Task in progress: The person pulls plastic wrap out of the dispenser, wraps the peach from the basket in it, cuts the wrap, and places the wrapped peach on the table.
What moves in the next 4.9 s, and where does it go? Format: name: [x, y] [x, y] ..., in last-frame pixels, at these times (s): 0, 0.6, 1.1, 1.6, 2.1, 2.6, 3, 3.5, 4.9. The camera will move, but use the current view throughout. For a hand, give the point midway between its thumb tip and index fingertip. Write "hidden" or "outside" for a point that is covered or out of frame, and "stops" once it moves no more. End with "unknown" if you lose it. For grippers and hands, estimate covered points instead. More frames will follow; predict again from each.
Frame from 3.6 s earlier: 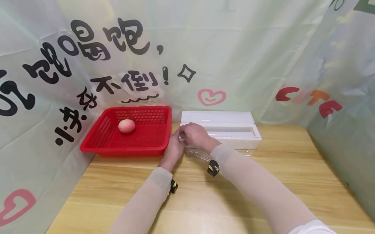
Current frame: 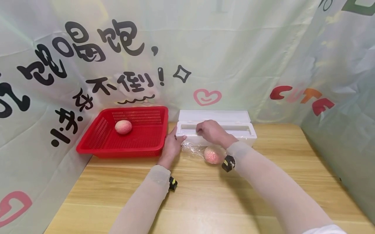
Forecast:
right hand: [200, 134] [205, 134] [210, 134] [215, 134] [221, 134] [229, 135] [235, 135] [240, 135] [251, 136]

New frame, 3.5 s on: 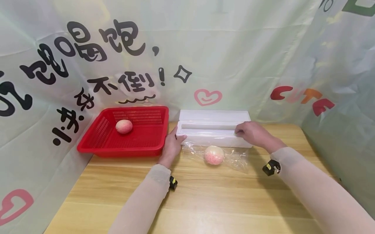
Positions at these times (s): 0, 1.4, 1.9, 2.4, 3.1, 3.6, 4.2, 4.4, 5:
pink peach: [214, 155] [214, 155] [214, 155] [214, 155] [213, 154] [212, 163] [213, 166] [211, 165] [210, 163]
clear plastic wrap sheet: [217, 155] [217, 155] [217, 155] [217, 155] [207, 152] [209, 156] [215, 169] [213, 165] [204, 165]
left hand: [184, 130] [184, 129] [185, 129] [185, 129] [184, 130] [207, 149] [215, 165] [214, 161] [209, 155]
right hand: [240, 135] [251, 136] [253, 136] [258, 137] [218, 158] [217, 164] [216, 162] [218, 156] [213, 164]

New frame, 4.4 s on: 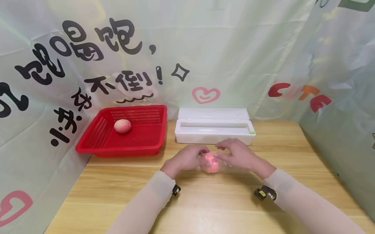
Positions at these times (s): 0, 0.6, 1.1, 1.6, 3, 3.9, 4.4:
pink peach: [210, 162] [209, 161] [210, 160] [210, 163] [203, 156] [197, 156] [200, 154]
clear plastic wrap sheet: [212, 163] [203, 163] [198, 159] [196, 162] [194, 161] [214, 151] [215, 150]
left hand: [213, 159] [208, 153] [186, 150] [184, 149] [210, 154] [202, 154] [204, 151]
right hand: [217, 153] [212, 162] [214, 161] [215, 162] [211, 156] [234, 135] [233, 137]

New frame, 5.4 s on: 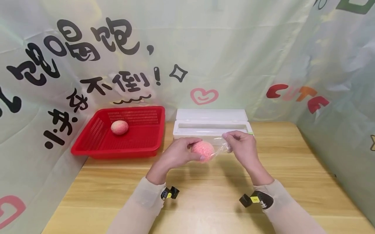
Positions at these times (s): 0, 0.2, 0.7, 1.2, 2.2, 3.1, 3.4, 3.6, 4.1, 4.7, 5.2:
pink peach: [203, 151] [203, 147] [205, 146] [204, 148] [205, 151] [205, 154] [208, 157] [209, 160] [208, 165] [212, 155] [209, 150]
clear plastic wrap sheet: [216, 146] [219, 142] [220, 141] [218, 144] [219, 145] [219, 149] [221, 151] [222, 154] [222, 150] [223, 147] [214, 140]
left hand: [206, 149] [205, 146] [208, 144] [209, 147] [210, 152] [208, 155] [210, 159] [211, 162] [209, 166] [208, 150] [213, 154]
right hand: [228, 135] [238, 129] [213, 144] [212, 148] [235, 135] [227, 139] [226, 139] [222, 143] [214, 150] stops

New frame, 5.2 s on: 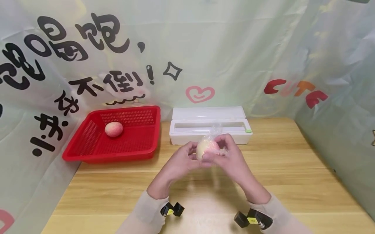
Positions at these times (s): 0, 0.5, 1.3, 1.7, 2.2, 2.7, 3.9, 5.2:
pink peach: [207, 151] [211, 154] [204, 155] [202, 153] [204, 148] [203, 142] [202, 149] [196, 144]
clear plastic wrap sheet: [212, 140] [215, 143] [204, 142] [202, 142] [204, 140] [203, 135] [203, 137] [195, 135]
left hand: [211, 155] [215, 156] [202, 146] [202, 143] [207, 147] [203, 148] [204, 144] [196, 137]
right hand: [213, 149] [218, 144] [211, 146] [205, 146] [211, 143] stops

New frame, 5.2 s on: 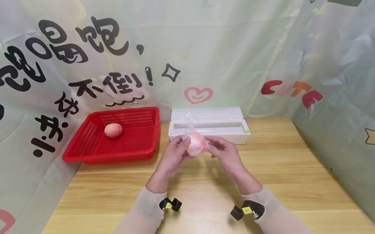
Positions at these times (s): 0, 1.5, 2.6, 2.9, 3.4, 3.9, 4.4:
pink peach: [195, 144] [194, 142] [191, 141] [192, 144] [190, 143] [196, 147] [202, 160]
clear plastic wrap sheet: [193, 135] [209, 139] [209, 138] [211, 141] [208, 139] [211, 143] [214, 153]
left hand: [195, 137] [195, 140] [192, 141] [194, 145] [191, 143] [197, 144] [207, 155]
right hand: [208, 143] [229, 133] [234, 134] [231, 137] [229, 138] [222, 138] [221, 142]

